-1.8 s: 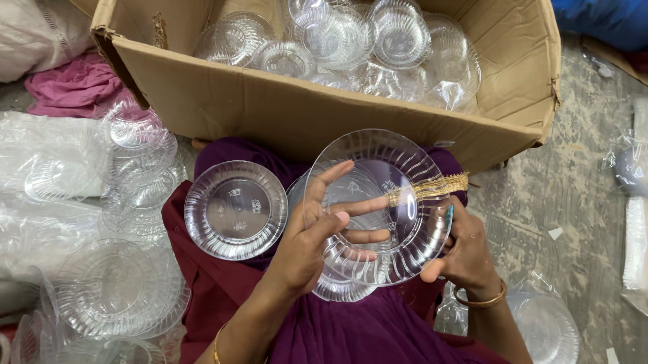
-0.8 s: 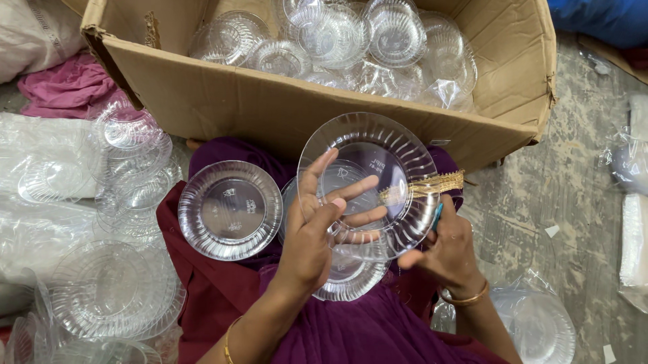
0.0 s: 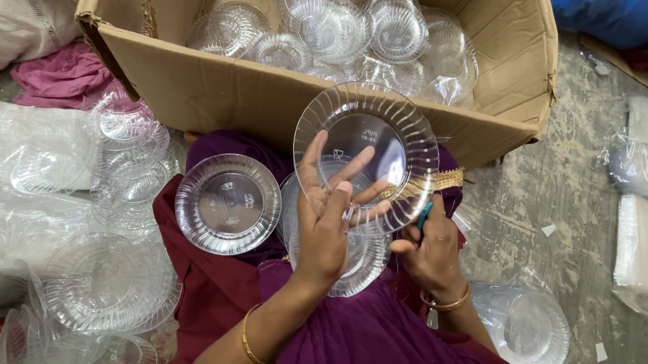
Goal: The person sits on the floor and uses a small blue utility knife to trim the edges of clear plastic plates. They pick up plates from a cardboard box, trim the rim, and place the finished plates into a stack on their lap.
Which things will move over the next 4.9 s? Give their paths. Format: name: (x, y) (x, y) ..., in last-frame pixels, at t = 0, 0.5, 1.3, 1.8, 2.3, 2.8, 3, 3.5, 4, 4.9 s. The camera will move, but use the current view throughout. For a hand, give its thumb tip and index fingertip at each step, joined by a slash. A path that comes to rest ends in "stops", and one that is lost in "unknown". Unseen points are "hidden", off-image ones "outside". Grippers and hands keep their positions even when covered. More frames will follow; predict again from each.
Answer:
small blue utility knife: (424, 214) (420, 231) (517, 215) (537, 211) (503, 226) (581, 212) (580, 222) outside outside outside
clear ribbed plastic plate: (366, 159) (368, 171) (429, 169) (446, 168) (427, 179) (469, 169) (475, 171) (547, 190) (610, 207) (457, 221)
clear ribbed plastic plate: (228, 203) (228, 203) (228, 203) (228, 203) (228, 203) (228, 203) (228, 203) (228, 203) (228, 203) (385, 88)
left hand: (342, 178)/(321, 132) (362, 203)/(340, 167) (450, 199)/(435, 168) (484, 195)/(463, 163) (454, 213)/(433, 185) (536, 197)/(506, 169) (554, 202)/(522, 173) (641, 231)/(610, 191) outside outside
right hand: (394, 239)/(409, 210) (399, 243)/(408, 226) (476, 244)/(493, 213) (507, 227)/(514, 197) (487, 239)/(482, 221) (553, 225)/(549, 202) (568, 229)/(552, 207) outside outside outside

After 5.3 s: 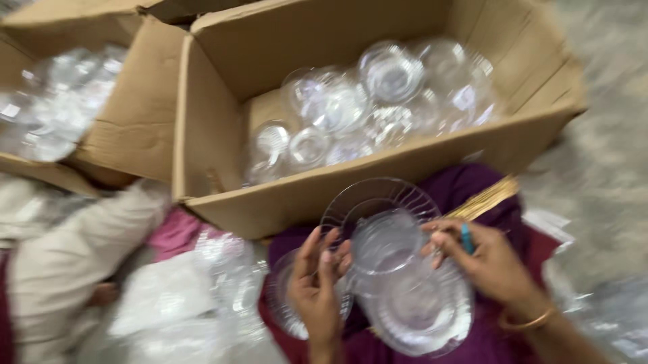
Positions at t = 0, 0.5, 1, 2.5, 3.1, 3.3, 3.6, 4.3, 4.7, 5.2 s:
small blue utility knife: (467, 239) (457, 266) (497, 231) (497, 270) (452, 257) (449, 262) (432, 272) (458, 267) (473, 264) (472, 279)
clear ribbed plastic plate: (380, 227) (368, 242) (438, 249) (404, 257) (362, 246) (364, 250) (362, 255) (327, 252) (336, 251) (400, 246)
left hand: (325, 254)/(316, 230) (305, 272)/(301, 260) (369, 250)/(366, 219) (239, 281)/(229, 273) (356, 274)/(355, 245) (356, 277)/(357, 249) (351, 282)/(355, 253) (326, 282)/(322, 254) (332, 289)/(333, 255) (244, 291)/(246, 259)
right hand: (437, 239)/(424, 231) (430, 248)/(419, 248) (465, 216)/(453, 197) (460, 254)/(452, 249) (434, 272)/(436, 249) (421, 313)/(435, 257) (402, 319)/(413, 248) (407, 272)/(410, 282) (446, 247)/(442, 239) (444, 258)/(442, 254)

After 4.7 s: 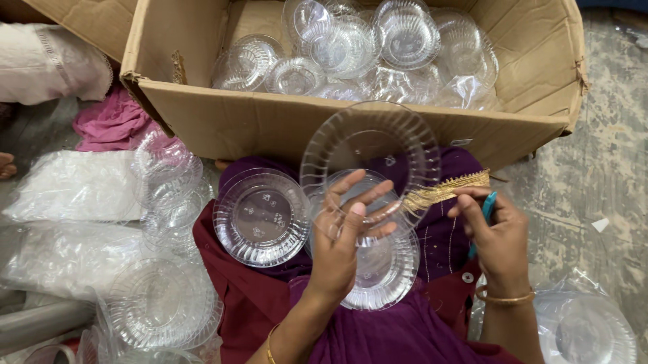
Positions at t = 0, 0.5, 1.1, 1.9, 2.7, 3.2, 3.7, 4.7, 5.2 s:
small blue utility knife: (484, 216) (483, 227) (467, 229) (486, 234) (453, 223) (443, 212) (429, 218) (580, 220) (508, 214)
clear ribbed plastic plate: (370, 168) (423, 185) (419, 175) (414, 204) (363, 184) (371, 189) (361, 178) (359, 178) (358, 277)
clear ribbed plastic plate: (262, 217) (262, 217) (262, 217) (262, 217) (262, 217) (262, 217) (262, 217) (262, 217) (241, 217)
left hand: (360, 202)/(361, 173) (267, 181)/(270, 151) (353, 202)/(344, 168) (376, 233)/(361, 175) (333, 212)/(310, 165) (331, 214)/(316, 162) (325, 209)/(301, 160) (315, 197)/(323, 163) (209, 188)/(193, 175)
right hand: (464, 196)/(460, 189) (463, 204)/(460, 200) (449, 207)/(449, 203) (470, 210)/(473, 200) (420, 243)/(433, 219) (400, 270)/(429, 199) (404, 249)/(416, 218) (536, 221)/(572, 221) (478, 207)/(490, 204)

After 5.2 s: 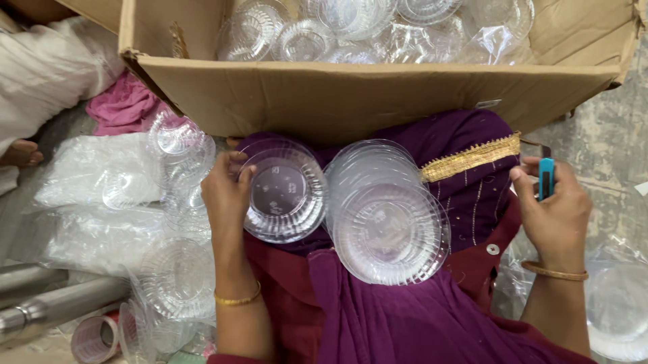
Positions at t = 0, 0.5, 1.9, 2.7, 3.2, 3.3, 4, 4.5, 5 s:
small blue utility knife: (546, 176) (432, 187) (519, 222) (529, 229) (539, 241) (533, 240) (500, 221) (590, 232) (478, 226)
clear ribbed plastic plate: (280, 190) (288, 178) (417, 133) (416, 152) (425, 191) (429, 200) (413, 176) (511, 177) (380, 256)
clear ribbed plastic plate: hidden (271, 202) (271, 202) (273, 203) (231, 173) (233, 170) (381, 189) (345, 183) (340, 203)
left hand: (253, 164)/(238, 152) (227, 170)/(218, 157) (347, 196)/(338, 172) (241, 196)/(230, 181) (173, 191)/(167, 184) (172, 186)/(165, 179) (313, 178)/(313, 168) (271, 180)/(276, 172) (266, 183)/(271, 179)
right hand: (515, 170)/(527, 167) (401, 186)/(403, 172) (493, 189)/(510, 150) (498, 197)/(507, 159) (510, 208)/(508, 184) (490, 211)/(489, 188) (467, 190)/(461, 174) (562, 193)/(555, 184) (454, 221)/(449, 209)

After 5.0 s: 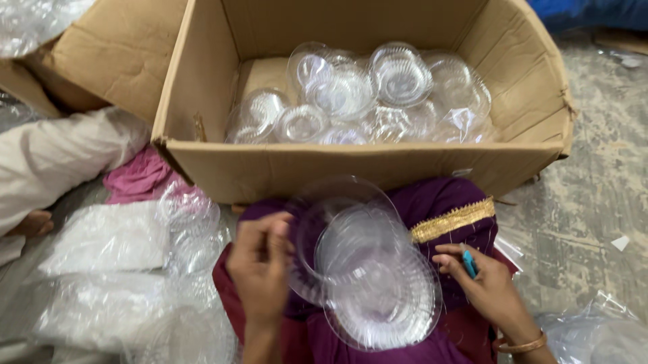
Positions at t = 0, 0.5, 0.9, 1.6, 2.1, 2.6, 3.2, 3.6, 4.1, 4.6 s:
small blue utility knife: (470, 264) (441, 236) (455, 145) (307, 92) (325, 99) (320, 104) (333, 59) (362, 9) (322, 18) hidden
clear ribbed plastic plate: (344, 241) (371, 252) hidden hidden hidden hidden hidden hidden hidden hidden
stack of clear plastic plates: hidden (338, 146) (338, 146) (332, 141) (344, 159) (343, 161) (325, 128) (355, 54) (280, 96) (263, 83)
clear ribbed plastic plate: hidden hidden hidden hidden hidden hidden hidden (258, 67) (259, 59) (240, 46)
left hand: (281, 222)/(285, 219) (353, 242)/(352, 217) (298, 167)/(318, 177) (317, 182)/(325, 182) (316, 186)/(320, 185) (314, 181)/(321, 182) (270, 82)/(271, 75) (236, 65)/(227, 59) (231, 61)/(215, 43) (211, 58)/(194, 47)
right hand: (448, 260)/(442, 250) (416, 240)/(411, 226) (422, 151)/(418, 142) (304, 112)/(289, 87) (320, 117)/(319, 108) (312, 123)/(325, 120) (313, 63)/(313, 73) (334, 35)/(341, 42) (299, 22)/(295, 31) (280, 111)/(274, 105)

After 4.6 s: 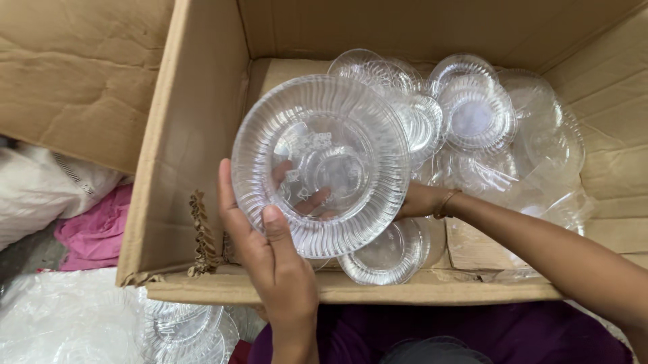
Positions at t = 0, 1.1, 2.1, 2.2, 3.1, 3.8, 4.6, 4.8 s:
stack of clear plastic plates: (320, 166) outside outside outside outside outside outside outside
clear ribbed plastic plate: (320, 168) outside outside outside outside outside outside outside
left hand: (265, 205)/(227, 162) outside outside outside outside outside outside outside
right hand: (355, 235)/(336, 205) outside outside outside outside outside outside outside

